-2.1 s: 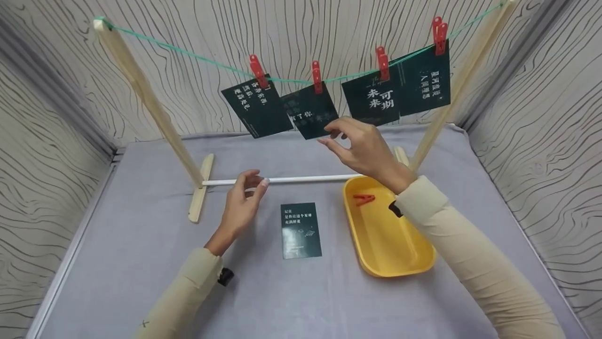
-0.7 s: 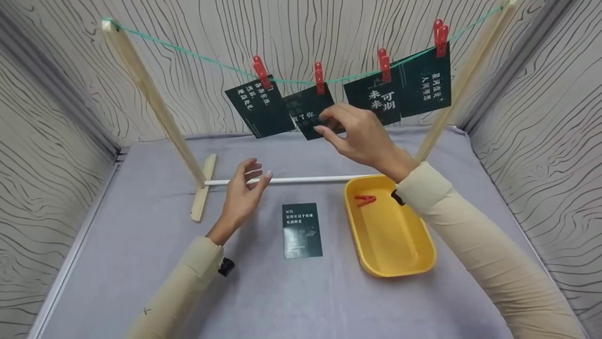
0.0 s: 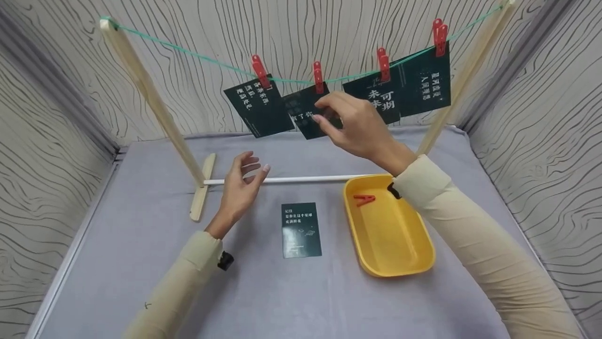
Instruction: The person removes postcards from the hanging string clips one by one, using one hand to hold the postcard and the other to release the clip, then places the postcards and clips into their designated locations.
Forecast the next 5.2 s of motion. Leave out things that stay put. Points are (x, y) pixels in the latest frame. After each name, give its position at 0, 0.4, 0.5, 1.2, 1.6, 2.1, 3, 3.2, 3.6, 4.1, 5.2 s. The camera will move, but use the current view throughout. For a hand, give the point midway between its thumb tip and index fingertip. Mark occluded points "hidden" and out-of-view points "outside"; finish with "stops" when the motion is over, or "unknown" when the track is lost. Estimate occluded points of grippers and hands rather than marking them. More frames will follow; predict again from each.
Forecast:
left hand: (269, 167) (268, 164) (267, 164) (265, 157) (267, 156) (265, 153) (265, 144) (266, 143) (266, 138) (266, 133) (270, 129)
right hand: (322, 122) (317, 118) (315, 117) (310, 107) (305, 103) (301, 101) (288, 89) (285, 86) (277, 79) (270, 70) (263, 70)

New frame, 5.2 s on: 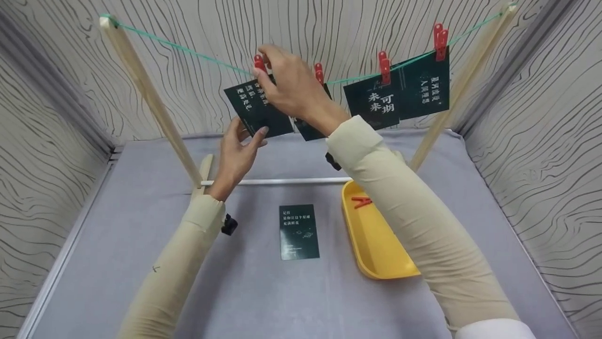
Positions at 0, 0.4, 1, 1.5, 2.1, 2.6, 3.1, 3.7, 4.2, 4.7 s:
red plastic clip: (261, 67) (261, 66) (261, 65) (259, 71) (260, 74) (262, 75) (263, 71) (265, 62) (267, 60) (273, 58)
right hand: (264, 71) (264, 73) (264, 74) (260, 81) (261, 82) (262, 80) (264, 73) (269, 64) (271, 60) (277, 59)

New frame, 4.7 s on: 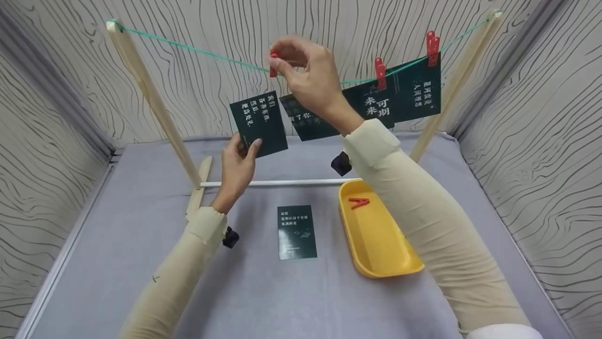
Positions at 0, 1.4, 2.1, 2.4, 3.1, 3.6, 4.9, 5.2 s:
dark green postcard with white text: (259, 124) (258, 136) (263, 150) (264, 154) (273, 169) (278, 175) (283, 192) (285, 196)
red plastic clip: (274, 65) (288, 85) (302, 115) (310, 124) (319, 137) (324, 146) (336, 169) (338, 170)
left hand: (267, 145) (266, 155) (270, 168) (271, 172) (279, 184) (284, 190) (289, 205) (289, 209)
right hand: (277, 66) (293, 89) (305, 124) (313, 132) (322, 146) (328, 154) (339, 176) (341, 178)

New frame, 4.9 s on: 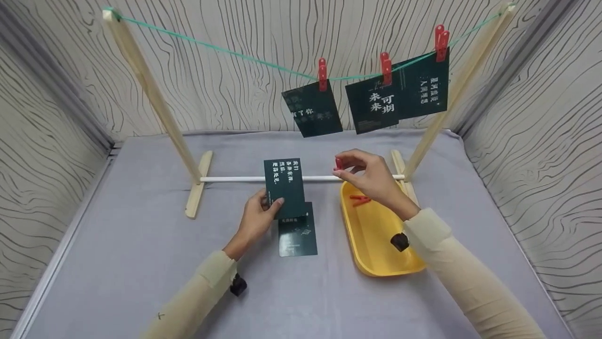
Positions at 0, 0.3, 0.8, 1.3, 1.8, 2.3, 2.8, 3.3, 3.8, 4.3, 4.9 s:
dark green postcard with white text: (284, 188) (286, 192) (285, 200) (287, 205) (289, 211) (292, 214) (293, 216) (293, 221) (295, 224) (298, 228) (298, 229)
red plastic clip: (339, 166) (340, 167) (344, 176) (345, 184) (348, 192) (352, 200) (353, 207) (359, 205) (359, 209) stops
left hand: (290, 201) (290, 206) (290, 212) (291, 216) (292, 221) (296, 225) (297, 227) (295, 229) (294, 230) (295, 234) (293, 235)
right hand: (341, 173) (343, 176) (346, 185) (349, 193) (352, 202) (353, 212) (354, 218) (361, 218) stops

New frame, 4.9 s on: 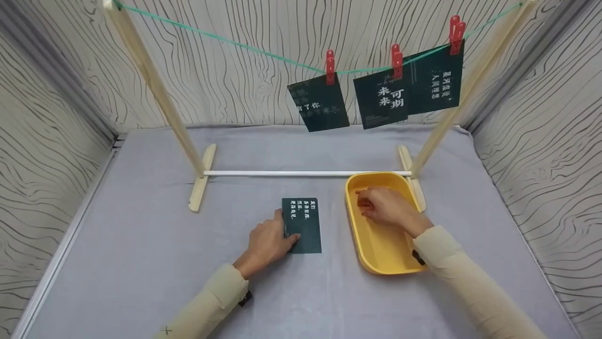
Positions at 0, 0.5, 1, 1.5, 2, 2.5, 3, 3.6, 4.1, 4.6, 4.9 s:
left hand: (297, 231) (297, 230) (297, 231) (297, 231) (296, 227) (298, 222) (298, 215) (301, 211) (304, 204) (305, 195) (303, 188)
right hand: (367, 217) (367, 214) (367, 212) (368, 212) (368, 209) (368, 204) (365, 194) (363, 184) (362, 175) (363, 164) (363, 161)

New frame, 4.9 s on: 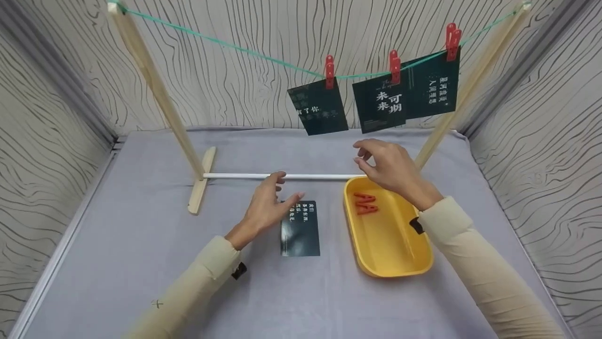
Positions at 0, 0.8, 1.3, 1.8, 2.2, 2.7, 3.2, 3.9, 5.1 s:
left hand: (302, 191) (300, 177) (301, 171) (299, 166) (301, 164) (304, 157) (303, 150) (308, 143) (313, 129)
right hand: (361, 164) (362, 154) (360, 145) (359, 132) (357, 125) (357, 113) (356, 106) (352, 89) (338, 75)

